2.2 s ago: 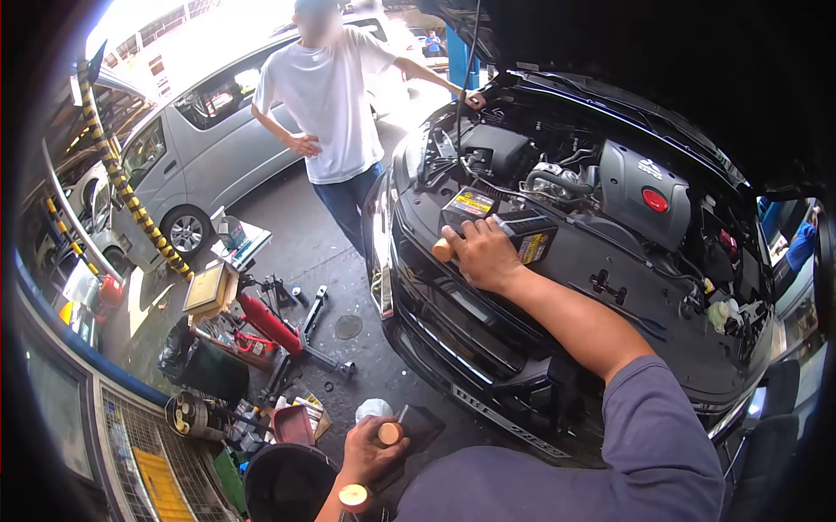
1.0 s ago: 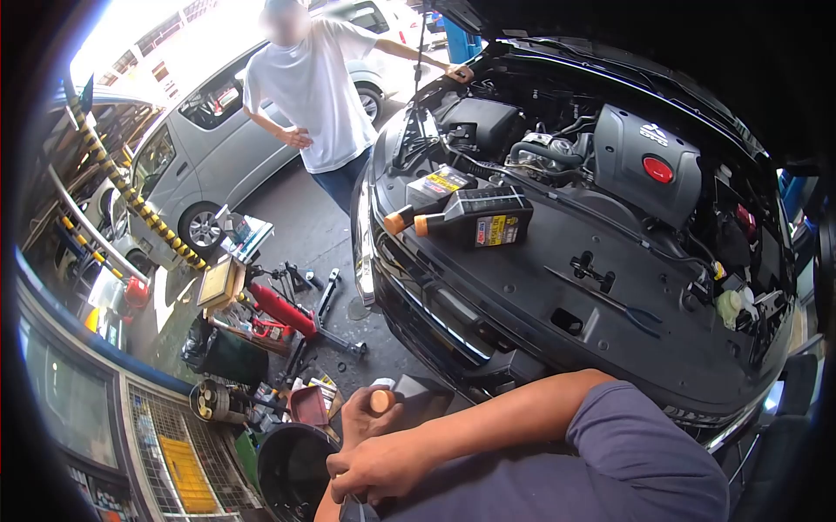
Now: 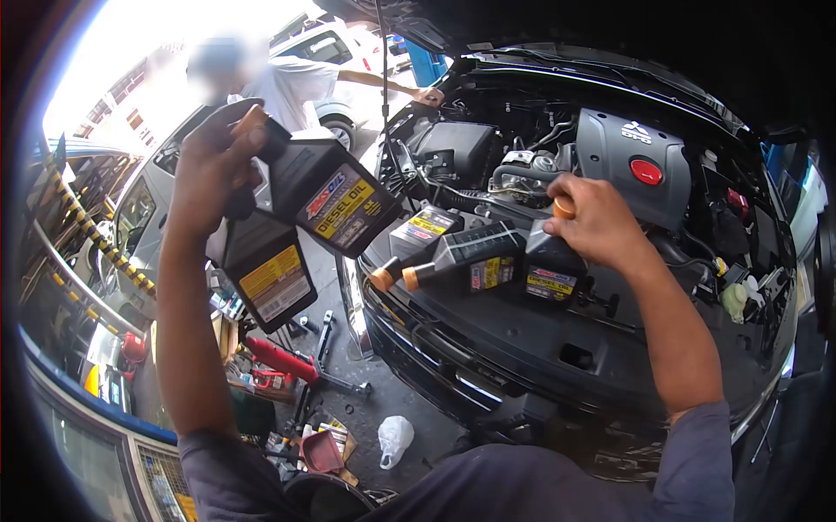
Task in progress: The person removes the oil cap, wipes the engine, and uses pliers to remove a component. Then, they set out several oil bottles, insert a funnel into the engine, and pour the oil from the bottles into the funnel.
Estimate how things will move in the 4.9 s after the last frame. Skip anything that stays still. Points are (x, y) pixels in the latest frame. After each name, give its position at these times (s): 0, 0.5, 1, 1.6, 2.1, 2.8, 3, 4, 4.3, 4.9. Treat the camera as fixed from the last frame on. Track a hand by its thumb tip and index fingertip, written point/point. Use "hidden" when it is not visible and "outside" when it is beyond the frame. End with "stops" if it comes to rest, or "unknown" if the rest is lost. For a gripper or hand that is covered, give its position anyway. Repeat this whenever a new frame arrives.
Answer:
black oil bottle with yellow label: (554, 264) (548, 263) (549, 264) (550, 263) (550, 263) (550, 263) (550, 263) (560, 265) (578, 271) (667, 479)
black oil bottle with yellow label: (329, 193) (368, 194) (388, 190) (382, 184) stops
black oil bottle with yellow label: (265, 265) (315, 223) (339, 218) (316, 185) (395, 142) (502, 189) (505, 190) hidden hidden (581, 214)
orange bottle cap: (564, 206) (556, 216) (556, 219) (553, 215) (553, 215) (553, 215) (553, 215) (545, 171) (570, 175) (775, 440)
left hand: (265, 131)/(259, 113) (355, 160)/(341, 148) (373, 154)/(362, 148) (328, 112)/(318, 94) (413, 59)/(411, 29) (533, 161)/(551, 133) (526, 164)/(547, 139) (572, 210)/(563, 183) (598, 205)/(585, 176) unknown
right hand: (546, 222)/(555, 193) (533, 228)/(546, 206) (524, 232)/(541, 199) (531, 221)/(571, 162) (565, 220)/(624, 160) (657, 457)/(690, 449) (646, 463)/(678, 458) outside (669, 516)/(679, 507) (682, 507)/(703, 408)

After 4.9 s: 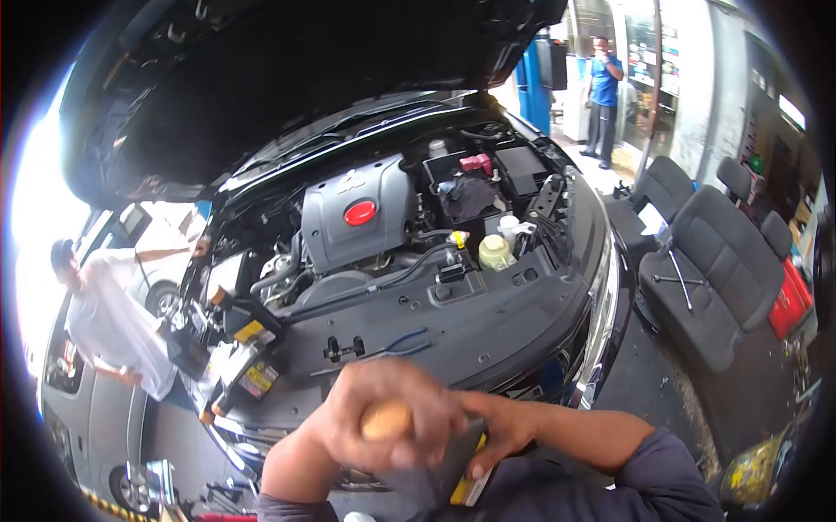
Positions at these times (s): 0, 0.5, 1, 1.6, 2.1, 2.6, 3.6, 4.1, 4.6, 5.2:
black oil bottle with yellow label: (444, 463) (525, 347) (567, 375) (561, 352) (540, 327) (540, 313) (530, 357) (555, 367) (507, 423) (518, 407)
orange bottle cap: (387, 420) (522, 305) (583, 348) (579, 268) (546, 249) (554, 239) (530, 288) (565, 318) (464, 413) (468, 403)
left hand: (409, 457)/(439, 415) (538, 335)/(522, 251) (623, 360)/(610, 328) (597, 303)/(576, 251) (562, 258)/(520, 237) (556, 249)/(525, 224) (535, 294)/(501, 275) (547, 348)/(557, 291) (457, 400)/(447, 405) (481, 432)/(457, 376)
right hand: (470, 484)/(418, 395) (545, 371)/(506, 300) (571, 396)/(529, 327) (591, 349)/(527, 304) (567, 332)/(530, 277) (563, 326)/(537, 265) (567, 357)/(509, 316) (590, 370)/(529, 321) (543, 437)/(499, 382) (545, 430)/(503, 367)

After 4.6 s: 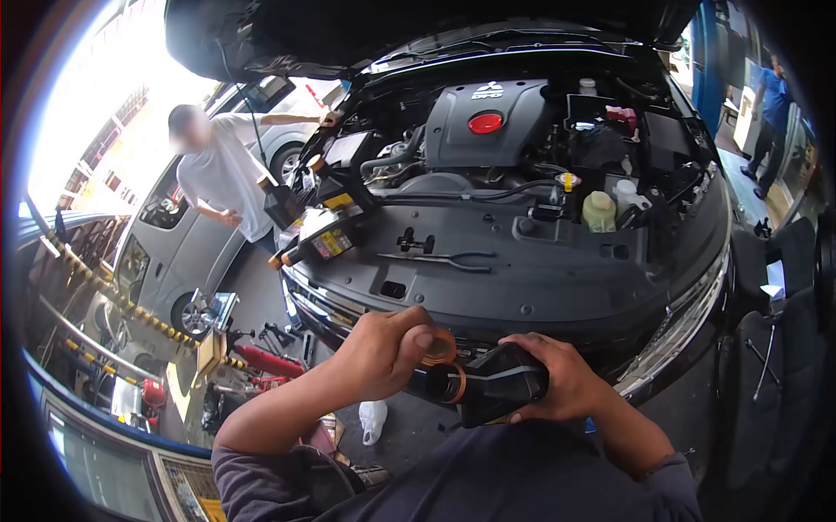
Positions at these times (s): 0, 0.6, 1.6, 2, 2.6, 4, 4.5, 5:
black oil bottle with yellow label: (496, 385) (512, 377) (523, 132) (516, 120) (516, 120) (546, 230) stops
orange bottle cap: (438, 346) (426, 336) (376, 292) (367, 283) (380, 301) hidden hidden hidden
left hand: (430, 328)/(431, 330) (420, 369)/(443, 306) (398, 307)/(374, 281) (381, 299)/(366, 266) (389, 317)/(380, 286) (456, 160)/(448, 142) (493, 132)/(466, 114) (499, 128)/(463, 108)
right hand: (510, 421)/(504, 339) (516, 416)/(514, 327) (513, 132)/(540, 105) (505, 120)/(529, 97) (504, 120)/(538, 103) (537, 254)/(568, 187) (580, 184)/(588, 140) (581, 141)/(580, 125)

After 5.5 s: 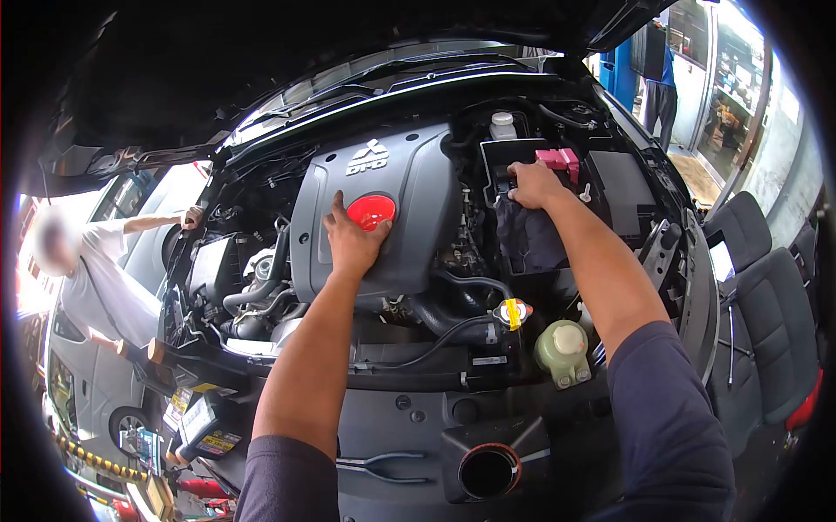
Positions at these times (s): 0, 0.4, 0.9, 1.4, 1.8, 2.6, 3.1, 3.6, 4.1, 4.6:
red plastic funnel: (371, 211) (357, 201) (305, 194) (201, 359) hidden hidden outside hidden outside outside
dark cloth rag: (530, 232) (538, 231) (539, 226) (621, 201) (745, 247) outside outside outside outside outside
left hand: (386, 225)/(333, 193) (375, 210)/(316, 188) (317, 204)/(255, 181) (260, 418)/(95, 365) unknown
right hand: (511, 194)/(512, 168) (542, 215)/(556, 197) (543, 206)/(552, 200) (642, 167)/(629, 147) (756, 214)/(732, 180) unknown

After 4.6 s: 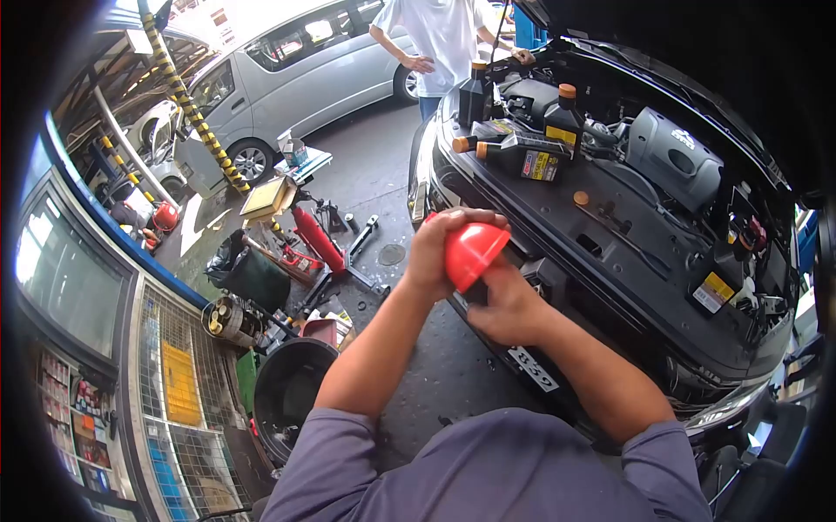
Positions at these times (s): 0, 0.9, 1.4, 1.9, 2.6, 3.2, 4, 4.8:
red plastic funnel: (472, 252) (260, 321) (333, 317) (383, 290) (629, 171) (681, 144) (688, 165) (685, 165)
dark cloth rag: (478, 292) (521, 346) (478, 354) (516, 367) (775, 337) (761, 337) (769, 331) (768, 331)
left hand: (453, 212)/(492, 220) (308, 265)/(334, 266) (305, 300)/(335, 255) (342, 277)/(385, 260) (613, 146)/(630, 161) (684, 129)/(672, 132) (693, 176)/(681, 157) (688, 169)/(682, 146)
right hand: (481, 305)/(459, 266) (544, 377)/(518, 353) (506, 380)/(485, 357) (527, 386)/(516, 358) (777, 348)/(784, 330) (764, 351)/(778, 355) (769, 344)/(785, 349) (775, 346)/(786, 354)

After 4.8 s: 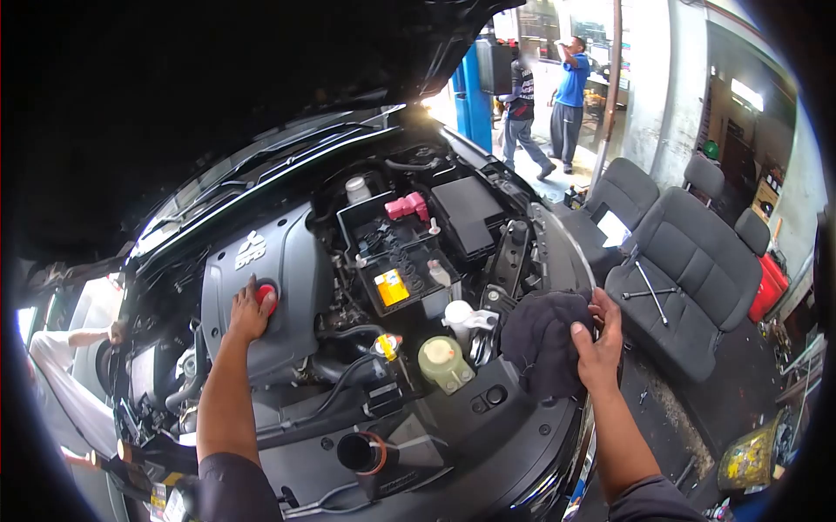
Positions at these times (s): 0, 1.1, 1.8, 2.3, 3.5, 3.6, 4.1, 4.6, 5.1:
black oil bottle with yellow label: (396, 459) (387, 446) (282, 283) (283, 291) (289, 300) (291, 300) (289, 290) (288, 282) (289, 282)
dark cloth rag: (546, 342) (522, 405) hidden hidden hidden hidden hidden hidden hidden
left hand: (272, 294)/(249, 275) (310, 456)/(279, 419) (310, 462)/(285, 425) stops
right hand: (576, 324)/(598, 292) (396, 486)/(393, 408) (287, 301)/(303, 242) (285, 305)/(294, 248) (292, 310)/(297, 261) (294, 310)/(298, 259) (295, 303)/(300, 253) (293, 294)/(294, 237) (292, 291)/(290, 233)

